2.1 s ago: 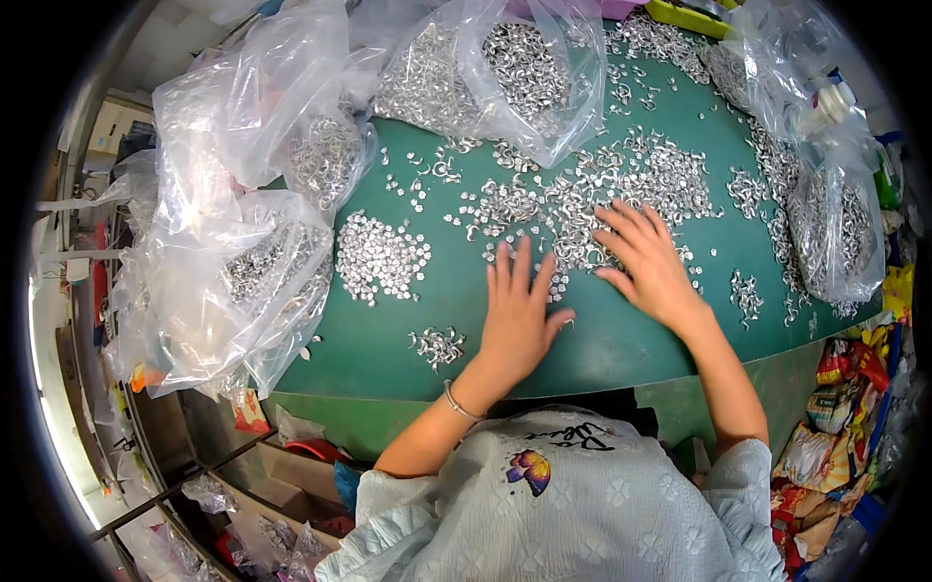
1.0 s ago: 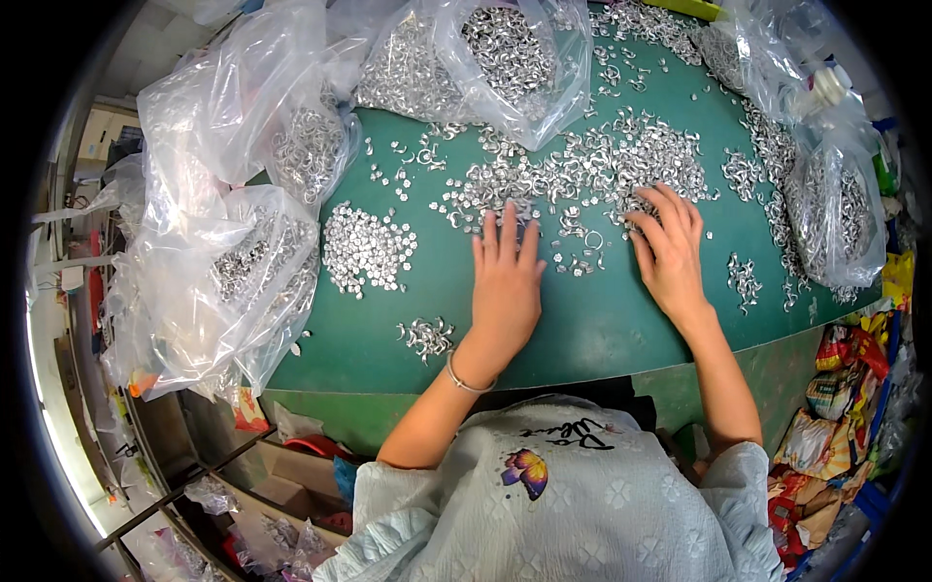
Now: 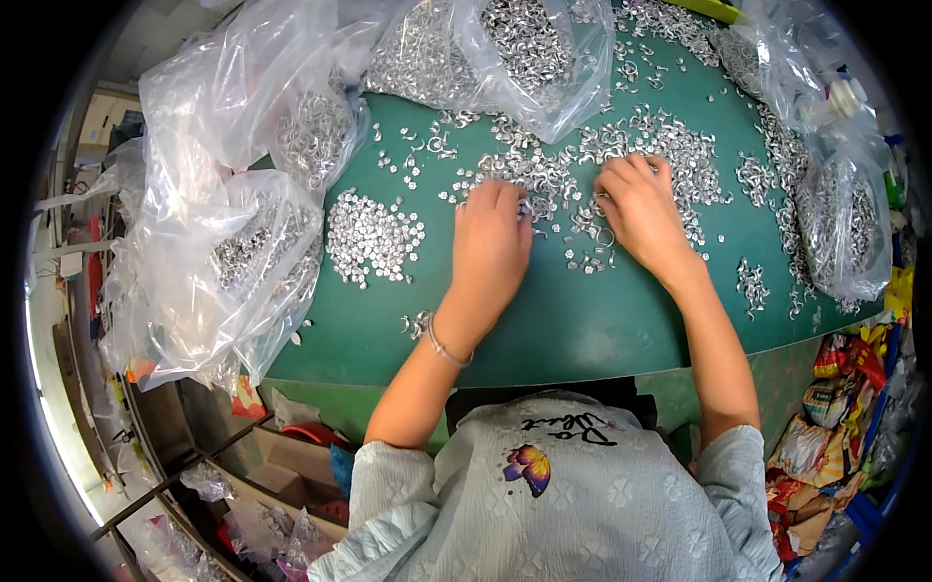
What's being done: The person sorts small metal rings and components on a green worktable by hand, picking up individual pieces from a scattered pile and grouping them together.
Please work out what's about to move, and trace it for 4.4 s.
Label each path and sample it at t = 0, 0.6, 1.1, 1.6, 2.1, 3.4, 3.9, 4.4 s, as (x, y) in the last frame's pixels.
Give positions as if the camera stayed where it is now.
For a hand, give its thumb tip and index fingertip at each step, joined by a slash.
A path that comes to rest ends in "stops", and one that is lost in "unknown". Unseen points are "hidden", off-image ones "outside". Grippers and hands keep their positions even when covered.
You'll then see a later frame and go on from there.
small bunch of curved silver pieces: hidden (558, 285) (575, 299) (582, 317) (592, 325) stops
left hand: (523, 219)/(523, 197) (551, 297)/(558, 273) (571, 311)/(574, 287) (581, 328)/(581, 306) (591, 335)/(596, 310) (586, 316)/(600, 288) (537, 216)/(548, 196) (569, 213)/(587, 187)
right hand: (603, 196)/(600, 188) (635, 245)/(634, 229) (636, 251)/(638, 237) (646, 281)/(644, 267) (620, 296)/(625, 278) (653, 160)/(649, 148) (657, 234)/(656, 206) (667, 226)/(669, 209)

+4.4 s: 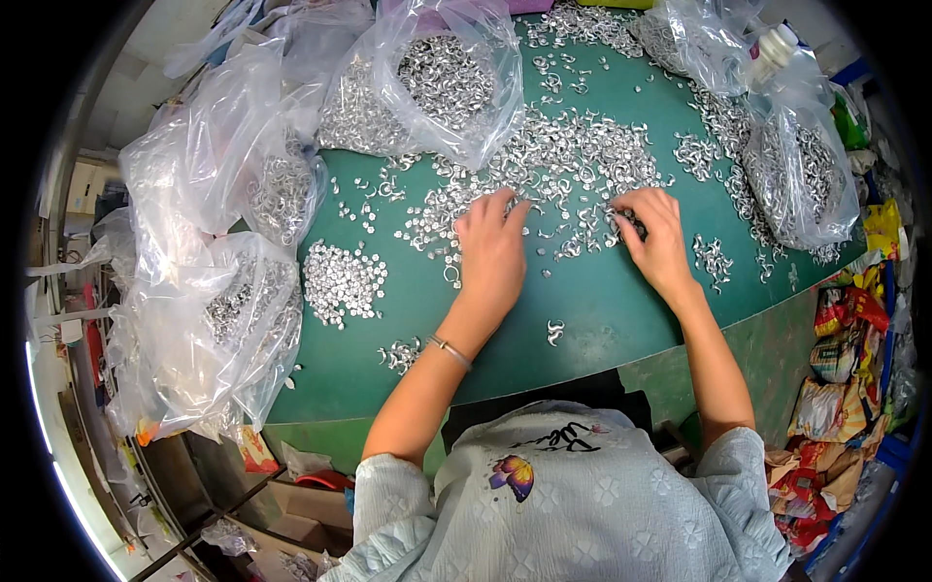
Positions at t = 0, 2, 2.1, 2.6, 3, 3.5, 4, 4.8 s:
large pile of mixed silver metal parts: (542, 175) (542, 175) (542, 175) (542, 175) (542, 175) (542, 175) (529, 169) (504, 189)
small bunch of curved silver pieces: (555, 332) (547, 328) (546, 324) (553, 386) (618, 323) (693, 149) hidden hidden
left hand: (516, 229)/(529, 202) (557, 402)/(575, 392) (565, 404)/(583, 392) (552, 371)/(576, 370) (628, 290)/(640, 310) (692, 154)/(696, 144) (568, 207)/(579, 176) (524, 271)/(536, 230)
right hand: (614, 222)/(611, 205) (547, 354)/(542, 311) (542, 347)/(540, 317) (565, 398)/(555, 385) (660, 306)/(664, 291) (660, 289)/(662, 278) (603, 184)/(614, 153) (550, 248)/(539, 206)

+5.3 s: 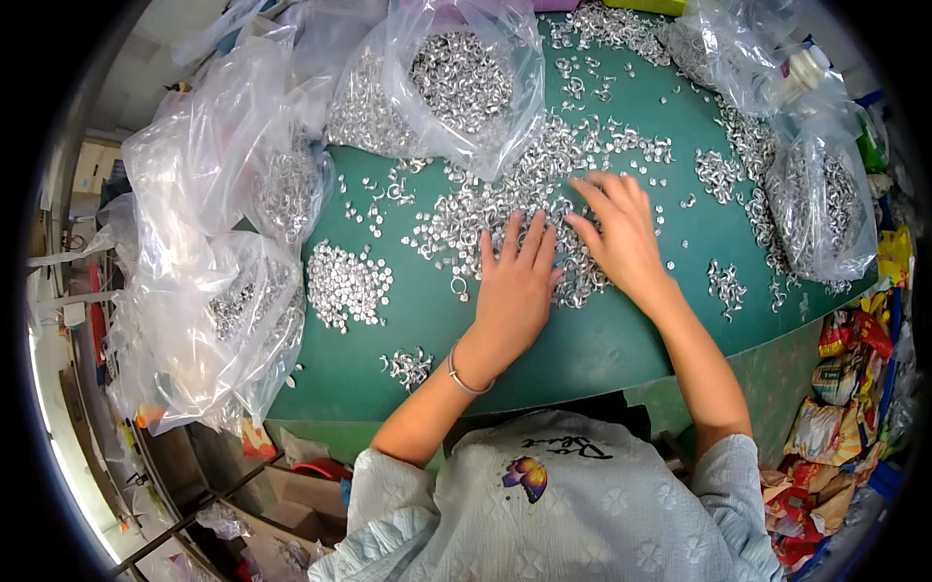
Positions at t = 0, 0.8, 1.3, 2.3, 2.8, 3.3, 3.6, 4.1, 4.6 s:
few curved silver clips: hidden hidden (519, 306) (515, 306) (554, 294) (546, 291) (580, 314) (575, 327) (515, 341)
left hand: (539, 272)/(549, 233) (512, 289)/(515, 259) (528, 323)/(527, 291) (530, 322)/(532, 297) (553, 314)/(557, 299) (551, 309)/(554, 297) (577, 334)/(584, 322) (574, 351)/(586, 335) (523, 358)/(526, 344)
right hand: (578, 223)/(580, 198) (617, 247)/(611, 223) (600, 304)/(598, 276) (594, 325)/(593, 317) (668, 302)/(674, 292) (604, 323)/(608, 309) (659, 309)/(665, 300) (684, 295)/(687, 286) (555, 304)/(559, 297)

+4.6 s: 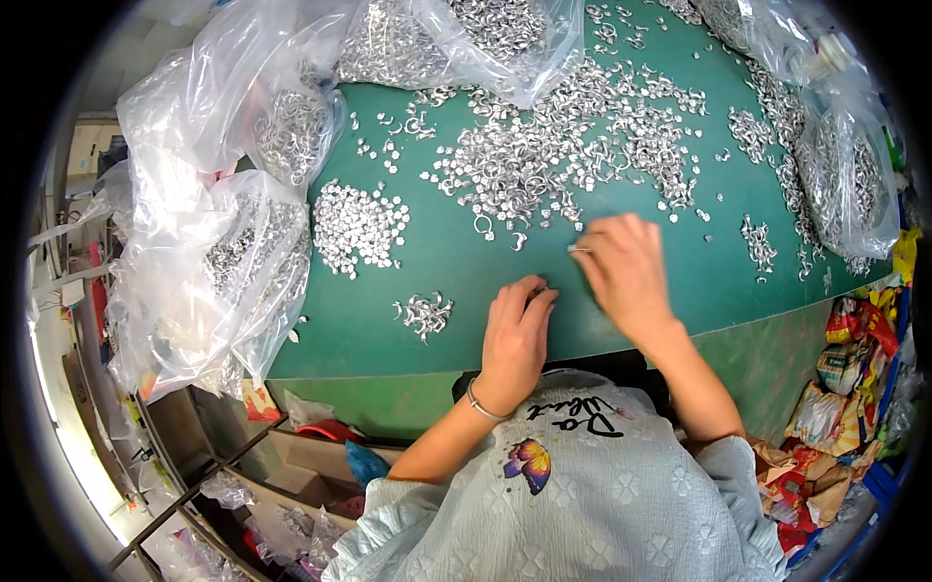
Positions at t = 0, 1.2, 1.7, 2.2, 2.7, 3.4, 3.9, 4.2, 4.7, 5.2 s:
curved silver metal piece: hidden hidden (641, 270) (714, 266) hidden hidden hidden hidden hidden hidden
right hand: (584, 250)/(589, 243) (596, 218)/(601, 209) (650, 281)/(658, 272) (710, 275)/(712, 262) (576, 235)/(570, 208) (601, 228)/(602, 210) (613, 229)/(614, 215) (571, 213)/(570, 199) (736, 245)/(737, 233) (614, 236)/(610, 215)

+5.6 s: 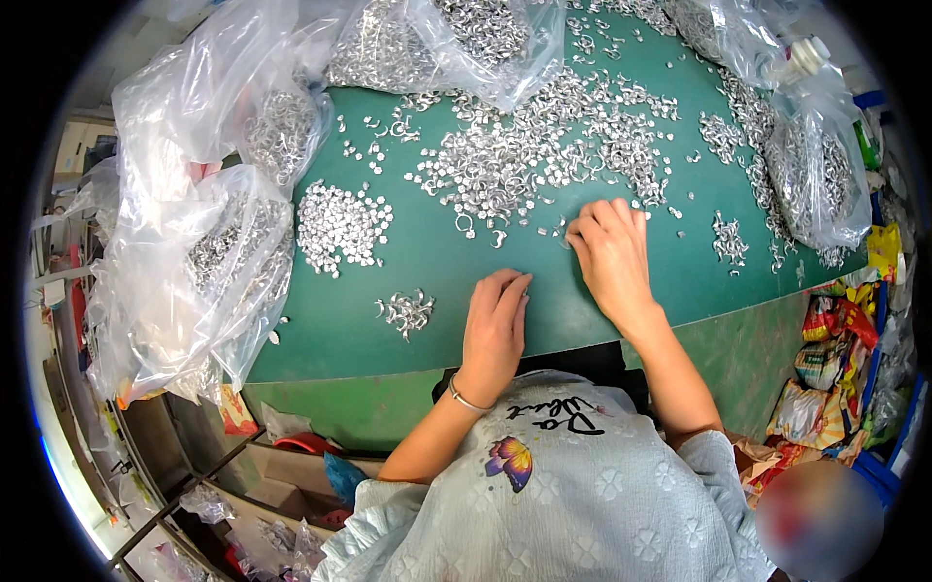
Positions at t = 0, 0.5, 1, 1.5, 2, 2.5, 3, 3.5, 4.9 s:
few curved silver clips: (521, 287) (526, 288) (519, 286) (467, 303) (423, 293) hidden hidden hidden hidden
left hand: (521, 301)/(525, 277) (541, 307)/(543, 284) (539, 309)/(539, 276) (482, 313)/(485, 299) (452, 297)/(445, 279) (497, 255)/(492, 226) (509, 264)/(505, 245) (489, 270)/(482, 246) (504, 317)/(498, 285)
right hand: (572, 238)/(575, 231) (567, 229)/(568, 224) (556, 240)/(557, 235) (695, 233)/(700, 231) (504, 242)/(488, 212) (552, 239)/(546, 213) (561, 240)/(561, 216) (549, 263)/(547, 252) (535, 301)/(529, 283)

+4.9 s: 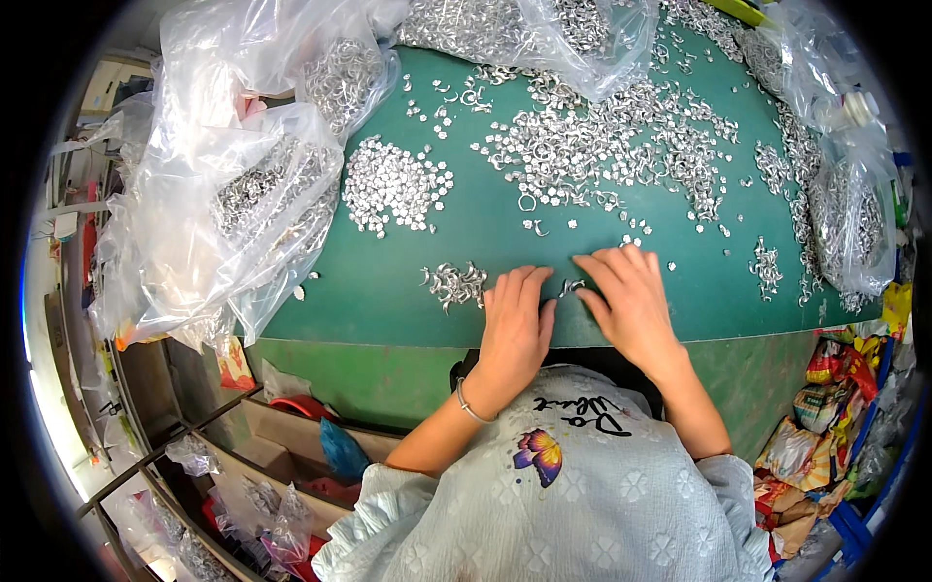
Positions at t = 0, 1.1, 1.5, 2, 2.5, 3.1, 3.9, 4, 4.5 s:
silver half-ring piece: hidden hidden hidden (650, 207) (591, 235) (588, 293) hidden hidden hidden
left hand: (548, 304)/(549, 271) (541, 247)/(542, 236) (556, 289)/(570, 265) (560, 297)/(570, 280) (554, 296)/(565, 280) (508, 292)/(511, 274) (598, 275)/(597, 249) (579, 277)/(577, 252) (595, 266)/(602, 226)
right hand: (582, 293)/(580, 274) (608, 271)/(607, 256) (601, 258)/(609, 247) (658, 216)/(660, 204) (601, 255)/(602, 235) (590, 305)/(592, 292) (616, 216)/(619, 198) (587, 214)/(586, 193) (712, 216)/(710, 212)

